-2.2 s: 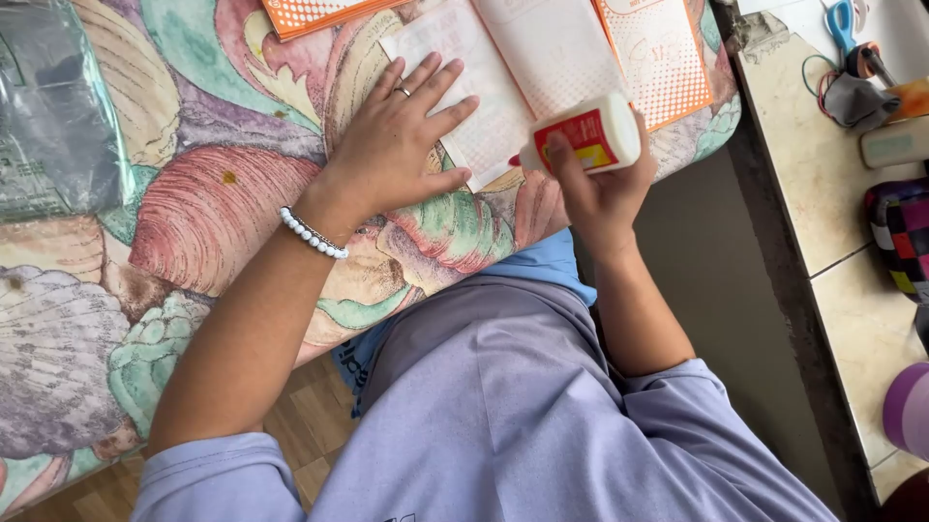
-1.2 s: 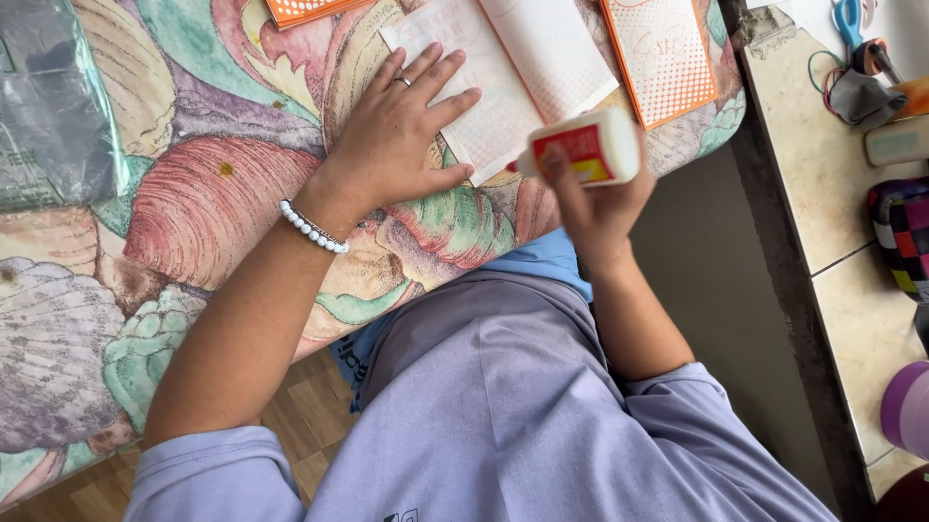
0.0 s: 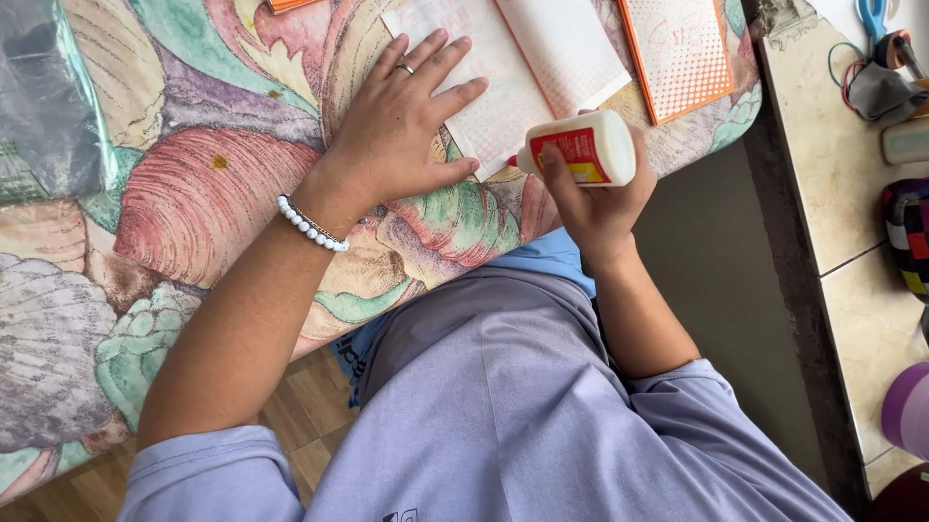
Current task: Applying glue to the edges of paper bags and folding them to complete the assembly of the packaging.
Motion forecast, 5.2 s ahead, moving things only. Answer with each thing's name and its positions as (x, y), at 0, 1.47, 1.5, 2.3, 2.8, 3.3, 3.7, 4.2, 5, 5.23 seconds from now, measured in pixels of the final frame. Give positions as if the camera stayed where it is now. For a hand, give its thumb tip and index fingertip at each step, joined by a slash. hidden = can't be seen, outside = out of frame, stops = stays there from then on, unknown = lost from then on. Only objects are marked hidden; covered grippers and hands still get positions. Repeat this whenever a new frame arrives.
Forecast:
white glue bottle with red tip: (579, 152) (719, 114) (732, 115) (723, 120) (608, 158) (565, 173) (570, 167) (579, 162) (645, 116) (583, 160)
orange and white paper bag: (511, 65) (505, 68) (501, 64) (487, 85) (477, 82) (479, 75) (475, 73) (480, 76) (472, 76) (472, 80)
left hand: (476, 164)/(484, 81) (482, 166)/(477, 99) (482, 162)/(473, 108) (485, 165)/(506, 114) (483, 184)/(497, 131) (467, 192)/(474, 129) (470, 196)/(472, 132) (471, 198)/(473, 131) (466, 196)/(475, 141) (465, 196)/(475, 142)
right hand: (548, 148)/(592, 126) (704, 102)/(710, 110) (721, 103)/(724, 112) (705, 102)/(706, 103) (578, 152)/(585, 156) (533, 171)/(563, 143) (545, 163)/(572, 144) (557, 156)/(585, 142) (631, 102)/(645, 113) (566, 148)/(599, 135)

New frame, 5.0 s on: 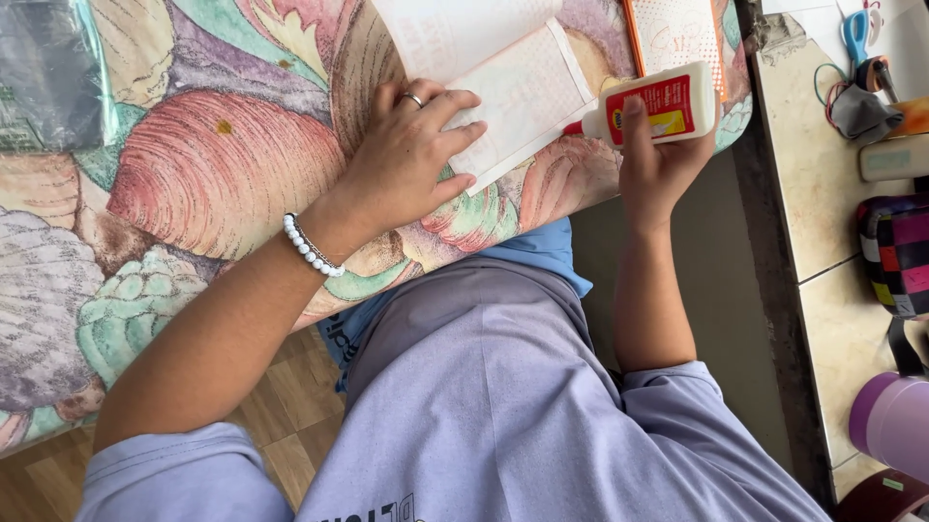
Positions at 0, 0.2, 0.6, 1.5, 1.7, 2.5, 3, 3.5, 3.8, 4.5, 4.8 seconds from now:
white glue bottle with red tip: (650, 109) (587, 149) (671, 98) (699, 89) (768, 95) (818, 194) (834, 201) stops
orange and white paper bag: (482, 64) (483, 68) (484, 64) (488, 65) (503, 59) (573, 95) (527, 104) (588, 153) (600, 165) (581, 204) (552, 199)
left hand: (468, 182)/(481, 129) (468, 183)/(481, 129) (467, 181)/(479, 127) (471, 180)/(481, 128) (500, 137)/(448, 96) (523, 218)/(524, 194) (513, 96)/(506, 2) (567, 140)/(546, 96) (574, 137)/(567, 121) (558, 131)/(552, 124) (547, 129)/(532, 128)
right hand: (635, 98)/(647, 110) (570, 139)/(602, 130) (653, 86)/(668, 97) (682, 69)/(711, 79) (770, 83)/(765, 77) (850, 182)/(872, 204) (736, 146)/(771, 135) (619, 125)/(759, 36) (648, 139)/(788, 56) (627, 147)/(660, 87) (583, 121)/(584, 124)

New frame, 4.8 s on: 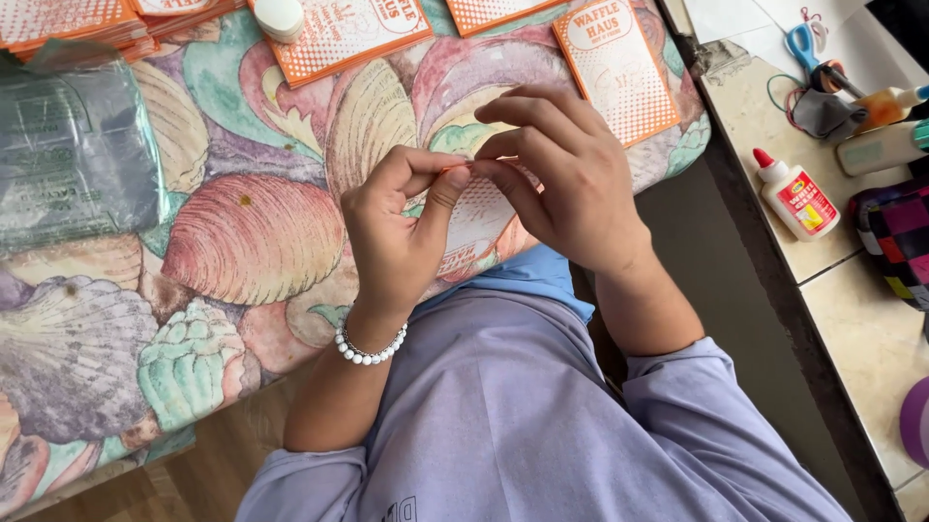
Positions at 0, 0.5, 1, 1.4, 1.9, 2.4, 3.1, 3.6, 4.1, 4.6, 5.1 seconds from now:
orange and white paper bag: (476, 220) (467, 201) (491, 204) (498, 187) (510, 191) (513, 189) (498, 194) (487, 200) (503, 192) (521, 211) (641, 91)
left hand: (463, 166)/(456, 167) (403, 163)/(395, 165) (494, 162)/(476, 161) (415, 173)/(395, 137) (429, 172)/(423, 161) (433, 172)/(427, 162) (471, 225)/(458, 172) (469, 232)/(460, 176) (468, 229)/(458, 176) (508, 241)/(484, 195) (602, 99)/(534, 59)
right hand: (480, 156)/(489, 158) (538, 198)/(553, 85) (521, 197)/(554, 78) (549, 182)/(605, 71) (570, 144)/(609, 98) (571, 130)/(602, 103) (525, 136)/(523, 127) (492, 195)/(481, 152) (555, 155)/(548, 125) (575, 222)/(608, 176) (661, 89)/outside

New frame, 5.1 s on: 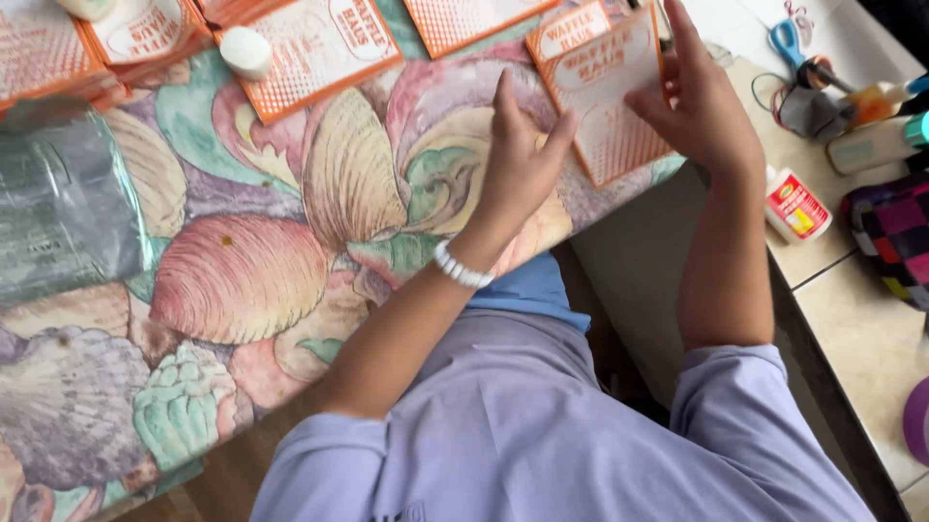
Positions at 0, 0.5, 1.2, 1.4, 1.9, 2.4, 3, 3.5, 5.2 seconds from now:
orange and white paper bag: (615, 99) (602, 97) (594, 24) (597, 34) (588, 46) (585, 52) outside outside (481, 11)
stack of orange and white paper bags: (569, 36) (593, 84) (576, 12) (581, 20) (579, 30) (579, 39) outside outside (480, 17)
left hand: (572, 115)/(502, 74) (571, 75)/(523, 47) (541, 79)/(530, 29) (555, 81)/(535, 42) (541, 90)/(518, 77) (536, 90)/(529, 88) (405, 1)/outside (292, 65)/(216, 16) (205, 102)/(188, 121)
right hand: (636, 95)/outside (602, 63)/(647, 8) (589, 57)/outside (581, 82)/(603, 19) (573, 93)/(598, 44) (564, 100)/(588, 43) outside outside (301, 82)/(302, 78)

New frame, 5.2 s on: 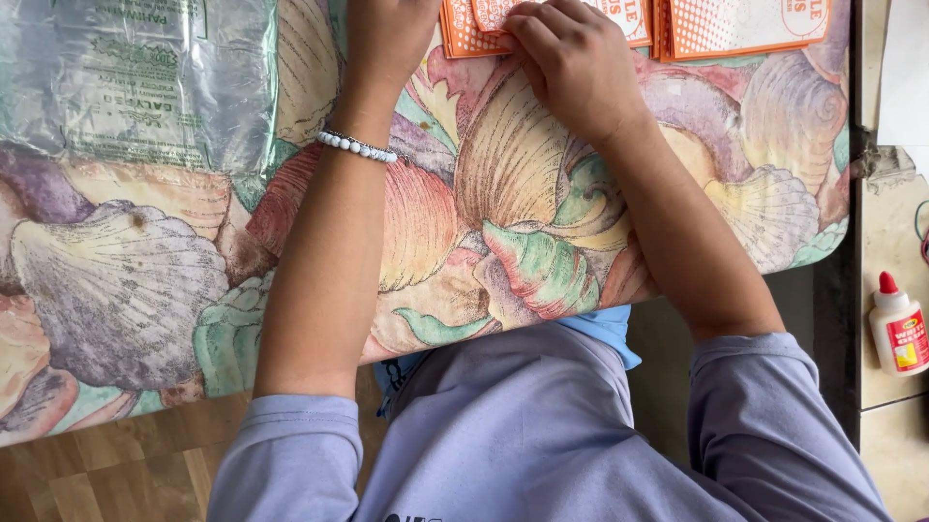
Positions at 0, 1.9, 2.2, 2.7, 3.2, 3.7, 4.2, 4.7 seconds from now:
bunch of Waffle Haus paper bags: (501, 15) (543, 219) (539, 229) (605, 190) (537, 185) (537, 150) (536, 150) (558, 147)
orange and white paper bag: hidden hidden hidden hidden (432, 180) (388, 195) (387, 179) (384, 172)
left hand: (387, 8)/(358, 21) (508, 17)/(485, 4) (551, 174)/(526, 87) (547, 206)/(533, 169) (478, 221)/(447, 216) (404, 190)/(350, 122) (437, 232)/(417, 152) (461, 246)/(462, 185)
right hand: (509, 33)/(509, 28) (549, 296)/(567, 260) (576, 269)/(568, 255) (599, 265)/(740, 182) (540, 197)/(555, 200) (560, 165)/(569, 170) (560, 167)/(572, 143) (596, 152)/(599, 173)

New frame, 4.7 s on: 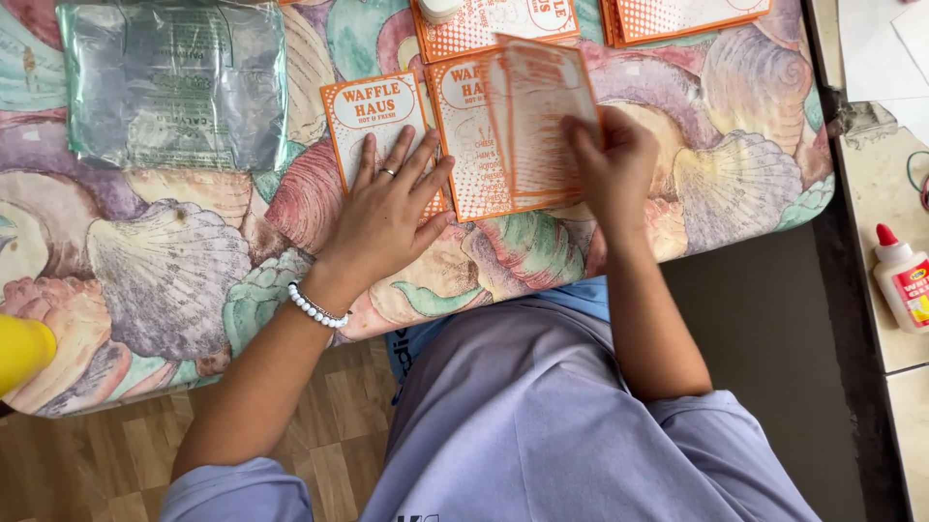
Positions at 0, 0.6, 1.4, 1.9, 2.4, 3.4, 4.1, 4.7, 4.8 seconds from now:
bunch of Waffle Haus paper bags: (540, 123) (523, 123) (508, 149) (511, 154) (598, 127) (676, 120) (741, 115) (726, 113) (728, 114)
orange and white paper bag: (469, 138) (457, 136) (445, 122) (445, 122) (488, 133) (476, 133) stops
orange and white paper bag: hidden hidden hidden hidden (545, 56) (570, 126) (563, 114) stops
orange and white paper bag: hidden hidden hidden hidden hidden (628, 103) (661, 110) stops
left hand: (457, 215)/(455, 161) (457, 212)/(467, 147) (465, 212)/(466, 155) (455, 215)/(457, 136) (488, 222)/(497, 154) (557, 216)/(584, 173) (605, 204)/(636, 165) (624, 217)/(651, 178) (627, 215)/(655, 176)
right hand: (575, 124)/(581, 142) (535, 134)/(551, 125) (508, 150)/(540, 131) (507, 150)/(513, 126) (600, 119)/(609, 93) (690, 100)/(692, 91) (759, 90)/(766, 91) (747, 158)/(785, 157) (768, 153)/(782, 156)

